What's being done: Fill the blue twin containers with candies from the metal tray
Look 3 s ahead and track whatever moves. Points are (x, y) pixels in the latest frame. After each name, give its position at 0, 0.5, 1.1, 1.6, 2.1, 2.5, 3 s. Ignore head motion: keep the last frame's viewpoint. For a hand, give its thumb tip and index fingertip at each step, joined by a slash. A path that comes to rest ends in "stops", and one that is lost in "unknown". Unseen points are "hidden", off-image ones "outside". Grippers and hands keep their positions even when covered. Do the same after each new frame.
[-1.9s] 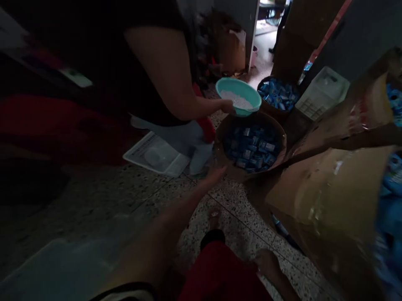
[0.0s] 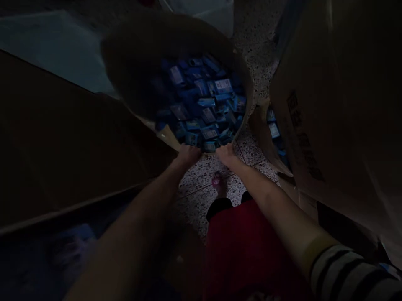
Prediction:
large cardboard box of blue containers: (185, 88) (215, 149) (254, 192) (267, 219) (274, 260) (284, 277) outside
right hand: (222, 153)/(221, 154) (251, 194)/(254, 190) (284, 225)/(283, 224) (299, 250)/(296, 244) (304, 278)/(300, 272) (308, 288)/(304, 282) (314, 300)/(311, 294)

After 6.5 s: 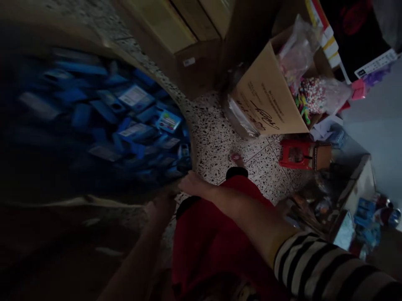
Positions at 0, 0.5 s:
large cardboard box of blue containers: (104, 117) (91, 127)
left hand: (174, 200)/(178, 201) (195, 182)/(197, 181)
right hand: (186, 187)/(188, 188) (207, 169)/(209, 168)

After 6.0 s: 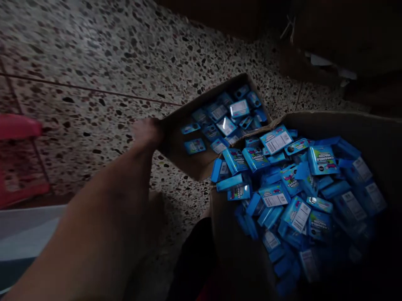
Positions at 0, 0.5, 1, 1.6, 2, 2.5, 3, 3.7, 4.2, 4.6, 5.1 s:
large cardboard box of blue containers: hidden (279, 202) (298, 227) (298, 222) (294, 227) (300, 227) (306, 232) (290, 227) (287, 215) (284, 212) (287, 213)
small cardboard box of blue containers: (214, 124) (207, 117) (196, 115) stops
left hand: (162, 125)/(159, 127) (166, 124)/(155, 114) (274, 165)/(291, 154) (274, 179)/(284, 168) (251, 177)/(267, 176) (230, 162)/(240, 160) (276, 147)/(281, 132) (260, 194)/(277, 181) (224, 157)/(229, 146) (238, 181)/(246, 168) (213, 152)/(221, 139)

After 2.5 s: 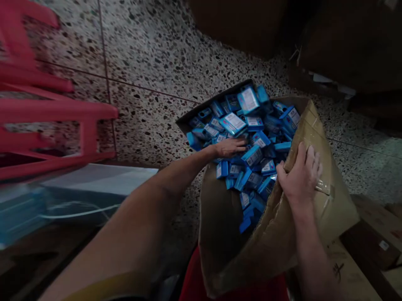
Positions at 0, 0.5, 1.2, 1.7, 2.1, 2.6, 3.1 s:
large cardboard box of blue containers: (276, 196) (280, 200) (271, 197) (270, 189) (268, 188) (270, 189) (270, 192)
left hand: (237, 154)/(244, 153) (275, 146)/(280, 135) (256, 181)/(271, 172) (232, 149)/(238, 141) (241, 169)/(249, 160) (224, 144)/(232, 135) (249, 162)/(252, 147)
right hand: (284, 163)/(302, 143) (283, 167)/(302, 147) (285, 166)/(302, 146) (285, 163)/(303, 143) (286, 164)/(305, 144) (287, 162)/(306, 143) (301, 172)/(319, 153)

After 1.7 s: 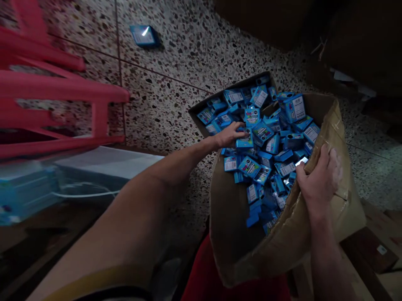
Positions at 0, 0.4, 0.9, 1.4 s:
left hand: (243, 144)/(249, 136) (250, 164)/(259, 156) (235, 139)/(243, 130) (259, 159)/(263, 144)
right hand: (302, 164)/(323, 145) (302, 165)/(324, 146) (304, 163)/(326, 145) (318, 174)/(339, 157)

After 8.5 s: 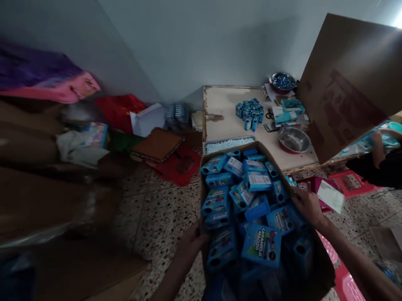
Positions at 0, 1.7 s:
empty metal bowl: (294, 140) (289, 128)
right hand: (293, 196)/(287, 192) (287, 142)/(287, 144)

